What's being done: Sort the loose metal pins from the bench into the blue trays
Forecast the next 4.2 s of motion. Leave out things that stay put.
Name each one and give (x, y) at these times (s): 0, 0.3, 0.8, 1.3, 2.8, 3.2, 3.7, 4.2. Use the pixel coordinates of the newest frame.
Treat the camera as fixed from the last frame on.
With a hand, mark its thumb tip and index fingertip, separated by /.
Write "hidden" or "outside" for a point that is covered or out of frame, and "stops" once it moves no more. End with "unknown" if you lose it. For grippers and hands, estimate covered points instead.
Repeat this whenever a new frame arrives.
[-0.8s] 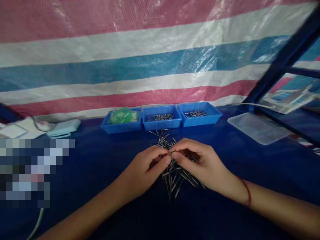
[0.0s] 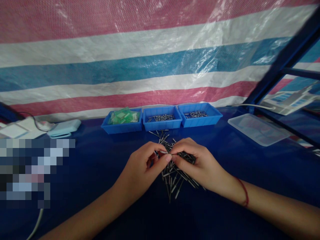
thin metal pin: (169, 153) (188, 119) hidden hidden hidden hidden hidden hidden
thin metal pin: hidden hidden hidden hidden (169, 152) (167, 153) (184, 122) hidden
left hand: (168, 156)/(166, 157) (162, 149)/(161, 143) (154, 152)/(151, 149) (150, 150)/(149, 146) (168, 155)/(170, 154) (167, 156)/(167, 153) (163, 151)/(161, 141) (153, 152)/(156, 151)
right hand: (173, 157)/(169, 160) (194, 125)/(192, 130) (194, 123)/(193, 121) (179, 143)/(176, 139) (173, 154)/(171, 152) (173, 153)/(170, 152) (191, 126)/(186, 125) (197, 120)/(195, 116)

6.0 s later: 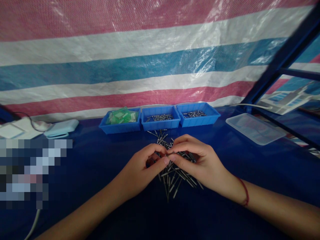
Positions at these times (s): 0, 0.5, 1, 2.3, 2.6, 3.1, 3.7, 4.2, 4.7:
thin metal pin: (167, 154) (165, 154) (193, 107) hidden hidden hidden hidden hidden hidden
thin metal pin: hidden hidden hidden (167, 152) (169, 153) (167, 154) (165, 152) (194, 110) hidden
left hand: (169, 158)/(169, 157) (165, 158)/(164, 156) (157, 146)/(156, 144) (165, 157)/(165, 160) (170, 161)/(170, 161) (167, 157)/(167, 157) (164, 155)/(164, 153) (163, 153)/(161, 150) (152, 158)/(152, 163)
right hand: (172, 157)/(168, 155) (172, 156)/(168, 156) (199, 112)/(198, 110) (171, 156)/(168, 150) (172, 156)/(170, 156) (174, 154)/(169, 153) (172, 154)/(167, 154) (200, 115)/(195, 118) (197, 120)/(193, 120)

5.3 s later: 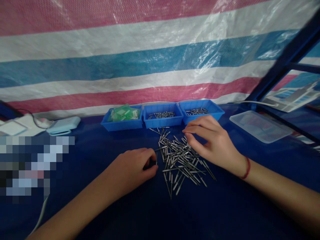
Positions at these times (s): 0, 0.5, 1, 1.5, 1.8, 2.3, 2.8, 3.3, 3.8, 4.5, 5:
thin metal pin: hidden (159, 155) (172, 153) (172, 155) (172, 154) (168, 153) (169, 155) hidden hidden hidden hidden
thin metal pin: hidden hidden hidden hidden hidden hidden hidden hidden hidden (163, 143) (172, 148)
left hand: (156, 165)/(154, 166) (157, 160)/(155, 164) (172, 158)/(173, 162) (175, 161)/(174, 166) (173, 160)/(172, 162) (168, 156)/(169, 156) (170, 157)/(168, 156) (170, 158)/(168, 148) (167, 171)/(163, 169) (163, 145)/(165, 152) (169, 152)/(172, 151)
right hand: (188, 135)/(184, 135) (178, 152)/(174, 155) (176, 155)/(176, 154) (178, 155)/(175, 156) (179, 155)/(176, 155) (178, 154)/(174, 154) (173, 158)/(168, 158) (204, 110)/(204, 109) (184, 138)/(181, 136) (180, 148)/(173, 145) (178, 150)/(174, 149)

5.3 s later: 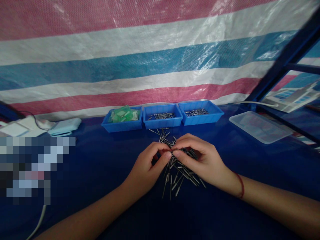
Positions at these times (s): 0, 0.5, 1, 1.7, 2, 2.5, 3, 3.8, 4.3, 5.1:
thin metal pin: (171, 151) (170, 151) (167, 151) (203, 107) hidden hidden hidden hidden hidden hidden
thin metal pin: hidden hidden hidden hidden hidden hidden (170, 155) (173, 156) (173, 156) (175, 149)
left hand: (169, 155)/(171, 155) (168, 155)/(168, 154) (167, 154)/(166, 150) (164, 149)/(164, 146) (155, 145)/(158, 145) (160, 151)/(160, 151) (165, 155)/(167, 153) (167, 157)/(172, 154) (168, 158)/(174, 157) (166, 154)/(171, 152)
right hand: (176, 153)/(173, 152) (177, 152)/(173, 152) (174, 154)/(171, 152) (207, 109)/(207, 106) (198, 118)/(197, 113) (179, 145)/(175, 140) (172, 162)/(168, 162) (173, 160)/(168, 163) (173, 161)/(167, 163) (179, 153)/(174, 149)

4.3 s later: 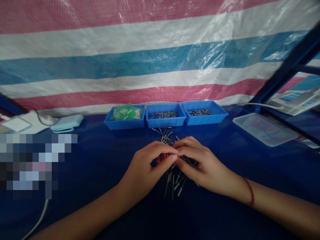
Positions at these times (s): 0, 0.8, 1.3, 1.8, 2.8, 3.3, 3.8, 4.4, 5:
thin metal pin: (178, 155) (180, 148) hidden hidden hidden hidden hidden hidden hidden
thin metal pin: hidden hidden hidden hidden hidden (167, 154) (174, 152) (174, 152) (179, 147)
left hand: (173, 157)/(178, 156) (170, 153)/(175, 151) (168, 149)/(172, 143) (173, 167)/(170, 161) (166, 160)/(165, 162) (165, 157)/(164, 160) (172, 156)/(171, 149) (170, 153)/(171, 155) (168, 151)/(171, 151)
right hand: (177, 160)/(171, 162) (184, 152)/(179, 148) (211, 110)/(208, 109) (199, 122)/(197, 117) (184, 145)/(179, 143) (181, 149)/(177, 148) (177, 158)/(173, 159) (177, 156)/(173, 158) (184, 149)/(179, 149)

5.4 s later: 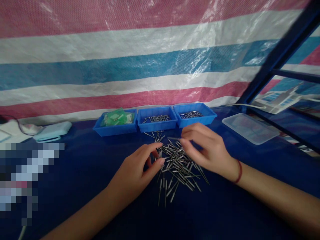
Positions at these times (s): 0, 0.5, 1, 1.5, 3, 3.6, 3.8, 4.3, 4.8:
thin metal pin: hidden (161, 164) (162, 154) (166, 158) (168, 155) (163, 157) (167, 143) hidden hidden
left hand: (161, 160)/(163, 147) (158, 168)/(161, 166) (158, 157)/(160, 157) (162, 160)/(164, 160) (167, 161)/(168, 162) (162, 160)/(161, 158) (162, 157)/(159, 154) (157, 168)/(160, 168) (153, 165)/(153, 168)
right hand: (183, 141)/(182, 146) (195, 118)/(194, 114) (165, 169)/(160, 158) (168, 164)/(166, 166) (169, 158)/(167, 157) (166, 161)/(163, 162) (173, 148)/(171, 153) (195, 118)/(194, 116) (171, 156)/(170, 159)

